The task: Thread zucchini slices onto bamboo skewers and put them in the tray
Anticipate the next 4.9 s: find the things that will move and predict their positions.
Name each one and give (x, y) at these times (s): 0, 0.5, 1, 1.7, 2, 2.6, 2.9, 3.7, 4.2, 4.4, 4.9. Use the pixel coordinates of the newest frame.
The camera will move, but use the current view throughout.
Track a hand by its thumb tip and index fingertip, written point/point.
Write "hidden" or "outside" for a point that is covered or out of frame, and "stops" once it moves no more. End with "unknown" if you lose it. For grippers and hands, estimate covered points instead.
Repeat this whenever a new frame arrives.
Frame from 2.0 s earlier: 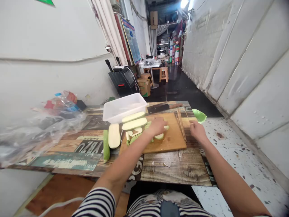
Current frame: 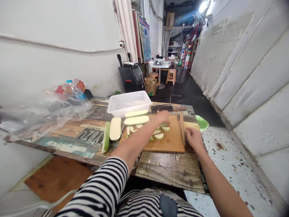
bamboo skewer: (183, 128) (178, 132) (167, 153) (170, 158) (171, 159) (174, 168) (173, 166) (171, 164) (170, 167) (170, 166) (170, 162)
half-moon zucchini slice: hidden (162, 117) (153, 122) (154, 123) (155, 123) (158, 127) (157, 127) stops
left hand: (169, 123)/(169, 118) (161, 118)/(160, 116) (151, 121)/(151, 120) (152, 122)/(154, 121) (152, 122)/(153, 121) (156, 125)/(157, 125) unknown
right hand: (189, 131)/(186, 129) (176, 140)/(173, 135) (164, 154)/(162, 147) (166, 155)/(164, 148) (166, 155)/(163, 149) (164, 148)/(161, 150) (164, 148)/(161, 148) (162, 146)/(160, 146) (162, 147)/(160, 149) (161, 147)/(160, 149) (162, 147)/(160, 144)

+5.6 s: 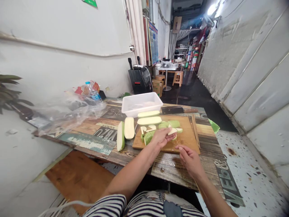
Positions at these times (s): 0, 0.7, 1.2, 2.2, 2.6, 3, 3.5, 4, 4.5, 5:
bamboo skewer: (191, 167) (194, 171) (191, 167) (193, 169) (190, 164) (191, 163) (204, 166) (206, 170) stops
half-moon zucchini slice: (173, 131) (173, 130) (173, 131) (172, 132) (174, 134) (176, 135) (196, 141) (197, 143) stops

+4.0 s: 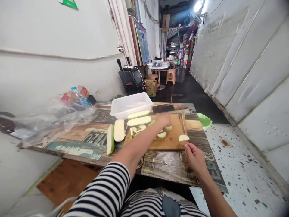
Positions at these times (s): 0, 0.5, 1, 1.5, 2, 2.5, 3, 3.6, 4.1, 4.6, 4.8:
bamboo skewer: (191, 163) (192, 162) (192, 162) (192, 161) (181, 155) (177, 155) (176, 154) (175, 154) (174, 153) stops
half-moon zucchini slice: (184, 138) (184, 138) (184, 138) (185, 138) (173, 140) (168, 141) (168, 141) (167, 141) (166, 138) (165, 135) (166, 135)
half-moon zucchini slice: hidden hidden hidden hidden (161, 120) (158, 121) (159, 122) (160, 123) (161, 125) (163, 127) (164, 128)
left hand: (169, 124)/(167, 119) (167, 127)/(168, 122) (168, 126)/(169, 122) (172, 113)/(171, 114) (163, 119)/(163, 120) (157, 120)/(158, 119) (158, 120)/(158, 120) (159, 122)/(160, 121) (160, 122)/(160, 122) (164, 125)/(163, 125) (164, 126)/(163, 126)
right hand: (185, 144)/(181, 145) (185, 144)/(182, 145) (185, 144)/(182, 145) (185, 145)/(182, 145) (174, 147)/(171, 146) (169, 148)/(167, 147) (169, 148)/(167, 147) (167, 146)/(166, 146) unknown

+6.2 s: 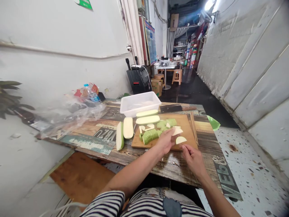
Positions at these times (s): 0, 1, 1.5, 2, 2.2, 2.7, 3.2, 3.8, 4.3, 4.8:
bamboo skewer: (187, 155) (200, 157) (199, 157) (199, 155) (202, 155) (187, 152) (183, 152) (183, 152) (182, 151) (181, 150)
half-moon zucchini slice: (181, 140) (195, 142) (195, 142) (195, 141) (198, 140) (182, 142) (177, 143) (177, 144) (177, 143) (177, 141)
half-moon zucchini slice: (178, 131) (192, 135) (192, 136) (193, 135) (196, 134) (179, 136) (174, 138) (174, 138) (174, 137) (174, 135)
left hand: (176, 129)/(178, 129) (177, 127)/(174, 123) (177, 125)/(176, 122) (178, 123)/(178, 121) (178, 120)/(181, 117) (167, 117)/(168, 118) (166, 119)/(165, 120) (166, 119)/(165, 120) (168, 121)/(167, 122) (169, 121)/(168, 123)
right hand: (182, 146)/(179, 150) (196, 147)/(191, 148) (195, 147)/(190, 148) (195, 146)/(191, 147) (198, 146)/(194, 145) (183, 148)/(179, 148) (178, 149)/(175, 151) (178, 149)/(175, 151) (177, 147)/(175, 149) (177, 147)/(175, 147)

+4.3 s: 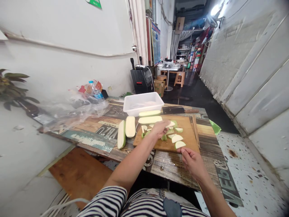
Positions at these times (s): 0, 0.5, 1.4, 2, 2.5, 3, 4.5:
bamboo skewer: (185, 153) (184, 152) (189, 151) (206, 155) (206, 155) (206, 155) (190, 154)
half-moon zucchini slice: (180, 145) (179, 143) (186, 140) (203, 144) (203, 144) (202, 144) (186, 145)
half-moon zucchini slice: (177, 139) (177, 137) (184, 134) (201, 137) (201, 138) (200, 138) (183, 139)
half-moon zucchini slice: (171, 124) (172, 126) (182, 128) (199, 131) (199, 131) (198, 131) (180, 132)
left hand: (172, 122)/(170, 123) (172, 123)/(171, 125) (177, 121)/(178, 121) (180, 126)/(182, 123) (177, 127)/(178, 123) (176, 121)/(179, 118) (176, 120)/(177, 120)
right hand: (181, 148)/(178, 151) (180, 149)/(177, 149) (188, 145)/(184, 145) (203, 149)/(198, 148) (203, 149)/(198, 148) (203, 149)/(197, 149) (187, 150)/(183, 152)

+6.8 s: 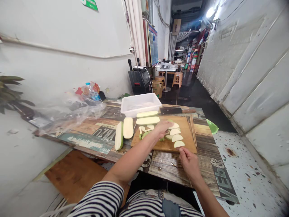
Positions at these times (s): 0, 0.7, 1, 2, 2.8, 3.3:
half-moon zucchini slice: (179, 144) (183, 139) (181, 138) (180, 138) (179, 143) (179, 143)
half-moon zucchini slice: (177, 138) (181, 133) (178, 132) (178, 133) (176, 137) (176, 138)
left hand: (175, 124)/(173, 125) (181, 129)/(180, 130) (179, 128)/(178, 128) (179, 130)/(178, 130) (172, 125)/(173, 125) (170, 122)/(172, 125)
right hand: (179, 149)/(176, 151) (183, 144)/(179, 145) (182, 148)/(179, 147) (181, 147)/(178, 146) (181, 150)/(177, 150) (180, 150)/(176, 150)

